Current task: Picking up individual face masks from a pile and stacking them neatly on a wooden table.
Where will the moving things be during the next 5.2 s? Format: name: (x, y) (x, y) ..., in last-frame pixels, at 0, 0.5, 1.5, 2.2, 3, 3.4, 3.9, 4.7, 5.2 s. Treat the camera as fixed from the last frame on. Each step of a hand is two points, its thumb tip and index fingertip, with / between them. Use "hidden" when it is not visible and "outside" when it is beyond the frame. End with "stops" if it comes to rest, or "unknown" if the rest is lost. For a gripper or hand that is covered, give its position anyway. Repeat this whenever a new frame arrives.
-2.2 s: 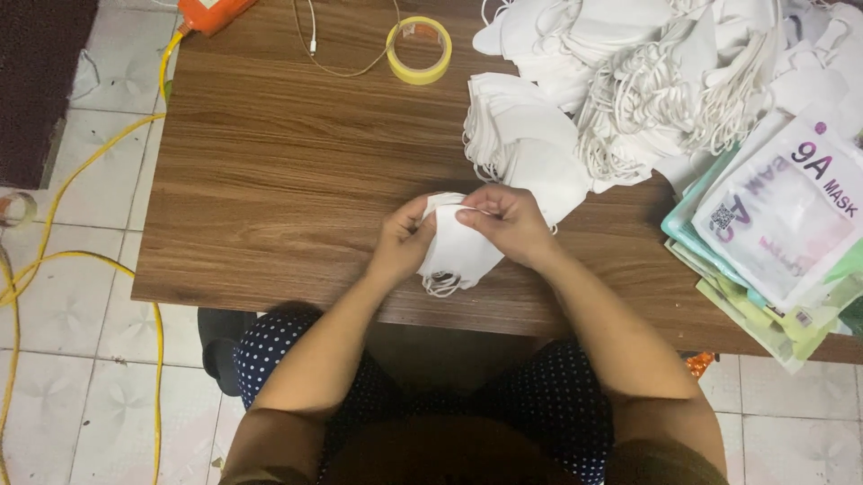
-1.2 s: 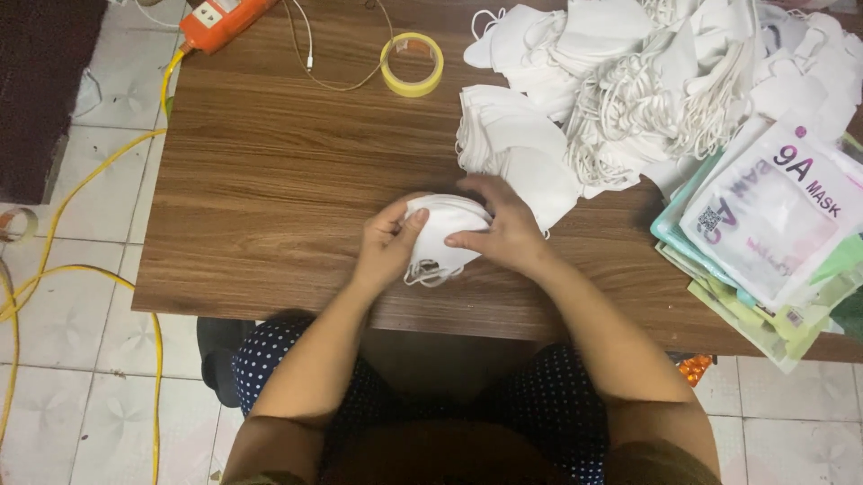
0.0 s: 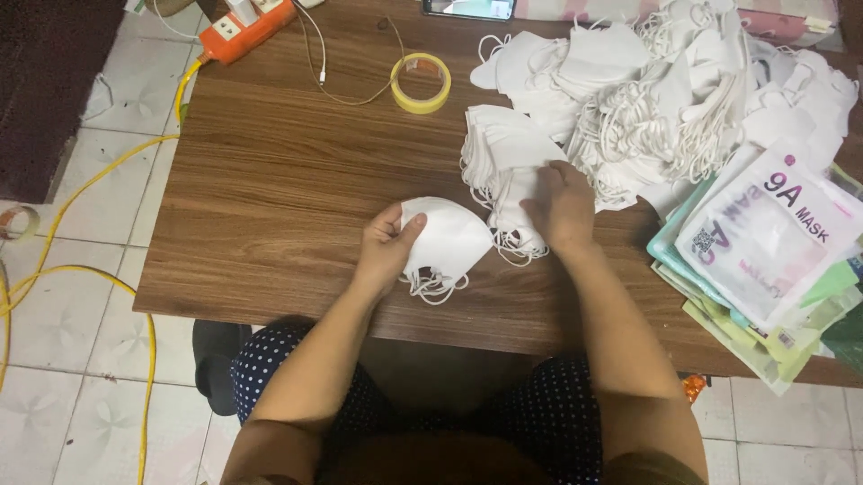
stack of white face masks: (444, 242) (438, 241) (459, 256) (452, 241) (450, 245) (447, 241) (450, 256) (457, 258) (460, 257)
white face mask: (523, 205) (513, 240) (470, 260) hidden hidden hidden hidden hidden hidden
white face mask: hidden hidden (542, 202) (542, 202) (542, 202) (531, 211) (466, 259) stops
left hand: (421, 217)/(422, 206) (423, 217)/(424, 202) (447, 235)/(457, 217) (426, 216)/(430, 200) (422, 217)/(429, 207) (425, 219)/(430, 203) (441, 227)/(449, 217) (444, 231)/(456, 216) (453, 236)/(459, 218)
right hand: (526, 205)/(542, 170) (519, 209)/(527, 194) (466, 231)/(472, 225) (468, 239)/(478, 215) (530, 213)/(548, 179) (540, 195)/(548, 187) (465, 243)/(470, 233) stops

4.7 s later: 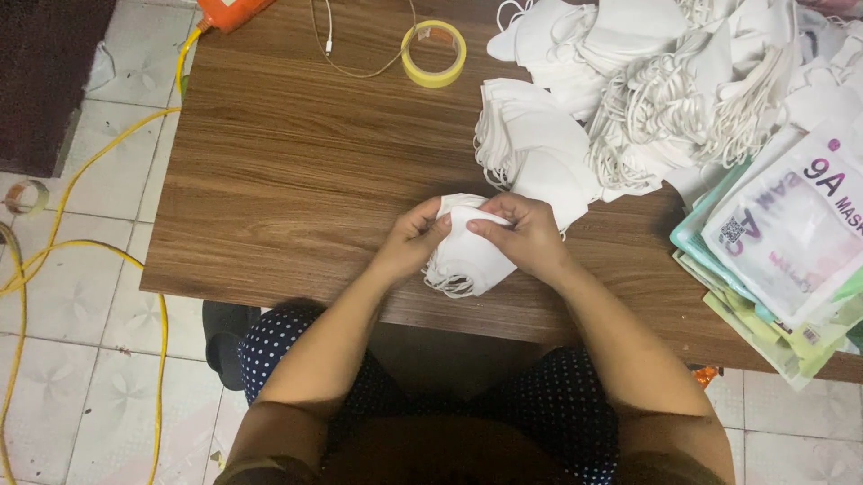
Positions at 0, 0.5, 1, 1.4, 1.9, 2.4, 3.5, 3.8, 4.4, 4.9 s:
stack of white face masks: (464, 247) (467, 246) (460, 236) (465, 236) (455, 227) (455, 230) (458, 241) (463, 241) (461, 245) (464, 222)
white face mask: hidden hidden (548, 191) (548, 191) (548, 191) (537, 195) (473, 244) hidden hidden hidden
white face mask: hidden hidden hidden hidden hidden hidden hidden (540, 192) (571, 221) (541, 258)
left hand: (451, 218)/(463, 203) (460, 224)/(467, 205) (449, 218)/(450, 198) (460, 228)/(471, 202) (445, 219)/(454, 198) (443, 222)/(454, 200) (452, 212)/(458, 213) (447, 210)/(448, 211) (446, 215)/(444, 215) (448, 196)/(436, 193)
right hand: (472, 227)/(479, 217) (469, 227)/(480, 216) (475, 233)/(486, 205) (478, 235)/(486, 208) (539, 197)/(558, 163) (548, 194)/(564, 167) (489, 205)/(501, 193) (537, 202)/(559, 168) (581, 212)/(585, 207) (538, 235)/(541, 225)

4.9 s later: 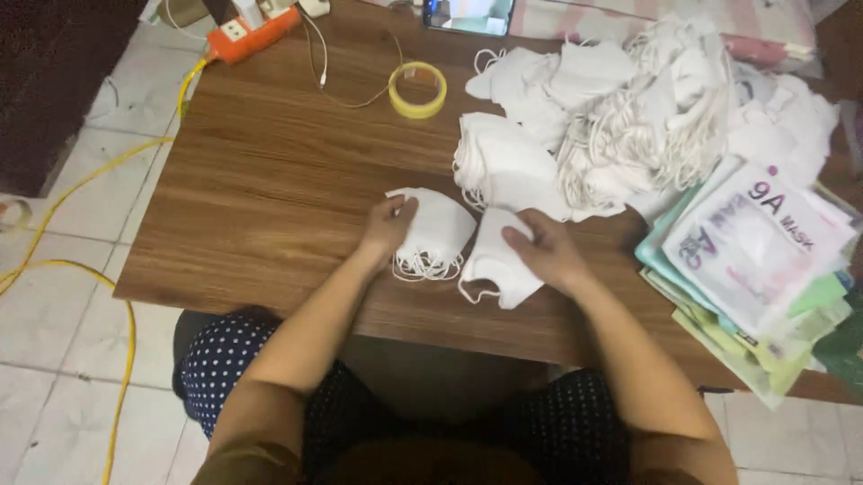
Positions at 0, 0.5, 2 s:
white face mask: (503, 257) (467, 251) hidden
right hand: (500, 233)/(503, 227) (467, 228)/(471, 229) (507, 199)/(523, 162)

